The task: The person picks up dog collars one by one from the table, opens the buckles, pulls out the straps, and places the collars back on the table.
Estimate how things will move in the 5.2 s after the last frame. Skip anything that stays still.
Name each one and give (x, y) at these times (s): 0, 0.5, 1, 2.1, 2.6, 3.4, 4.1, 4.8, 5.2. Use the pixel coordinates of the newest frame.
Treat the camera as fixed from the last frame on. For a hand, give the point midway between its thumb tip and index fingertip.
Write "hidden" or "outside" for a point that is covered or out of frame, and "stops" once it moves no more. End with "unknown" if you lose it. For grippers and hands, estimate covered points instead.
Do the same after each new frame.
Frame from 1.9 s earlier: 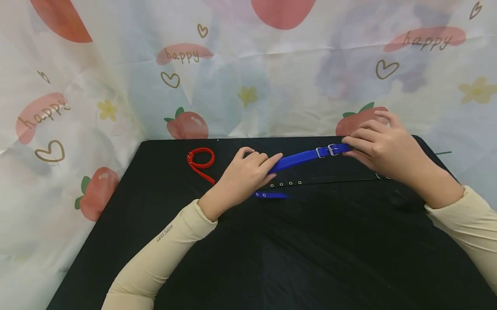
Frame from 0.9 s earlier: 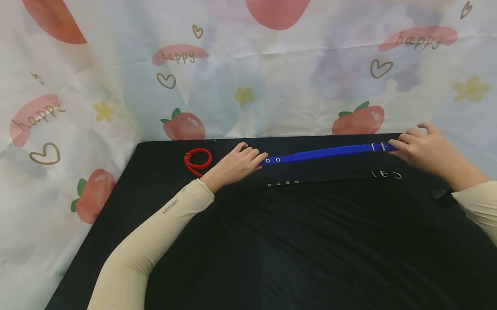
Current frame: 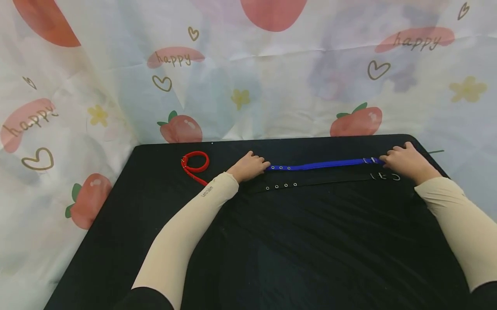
left hand: (275, 169) (273, 170) (277, 167) (287, 170) (284, 170) (286, 166) (264, 153) (210, 156) (196, 165)
right hand: (390, 166) (393, 165) (385, 162) (380, 164) (377, 166) (376, 158) (319, 143) (254, 151) (228, 159)

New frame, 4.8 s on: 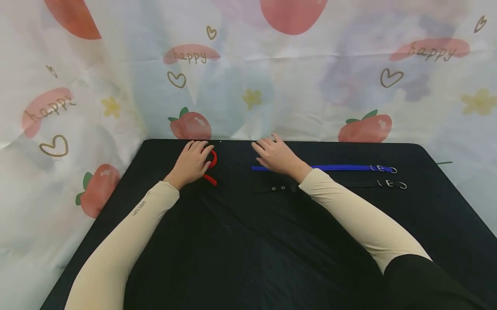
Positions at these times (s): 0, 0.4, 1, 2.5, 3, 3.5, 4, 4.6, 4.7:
red dog collar: (211, 164) (203, 163) (202, 162) (250, 171) (274, 176) (279, 178) stops
left hand: (220, 154) (205, 162) (204, 162) (247, 173) (268, 179) (273, 180) (275, 182) stops
right hand: (264, 152) (237, 158) (218, 167) (266, 173) (291, 182) stops

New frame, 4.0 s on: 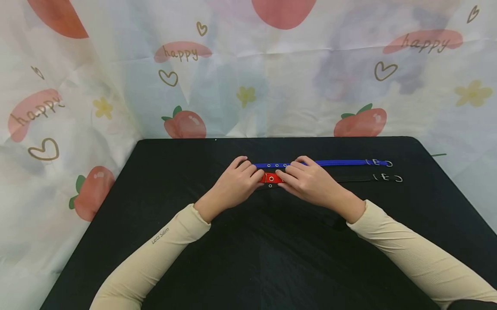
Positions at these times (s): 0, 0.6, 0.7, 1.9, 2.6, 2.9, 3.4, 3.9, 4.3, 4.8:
red dog collar: (271, 178) (270, 180) (271, 181) (270, 182) (272, 182) (272, 180) (271, 182) (274, 182) (278, 175) (282, 175)
left hand: (270, 180) (272, 181) (271, 181) (272, 182) (275, 182) (274, 182) (277, 184) (279, 186) (277, 187) (285, 206)
right hand: (286, 179) (287, 178) (288, 177) (285, 182) (284, 181) (292, 178) (290, 181) (294, 182) (296, 179) (304, 173)

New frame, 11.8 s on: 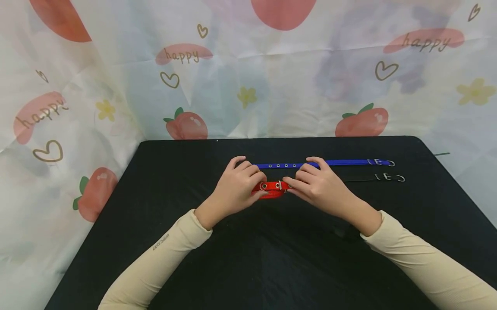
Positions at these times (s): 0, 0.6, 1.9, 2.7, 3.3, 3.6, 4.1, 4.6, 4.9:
left hand: (274, 186) (274, 187) (281, 187) (280, 186) (283, 188) (284, 188) (284, 187) (279, 184) (278, 188)

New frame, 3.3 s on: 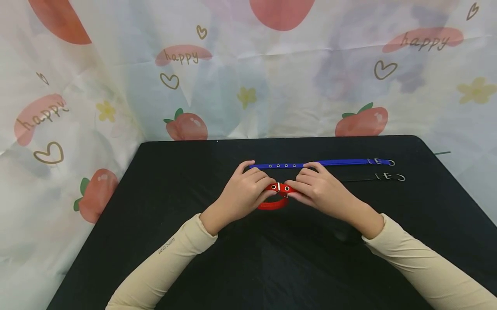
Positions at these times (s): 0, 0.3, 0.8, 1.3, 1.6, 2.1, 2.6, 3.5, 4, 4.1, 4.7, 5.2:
right hand: (296, 189) (295, 189) (288, 188) (297, 187) (300, 186) (305, 184) (299, 186) (295, 184) (295, 187) (294, 187) (306, 183) (287, 192)

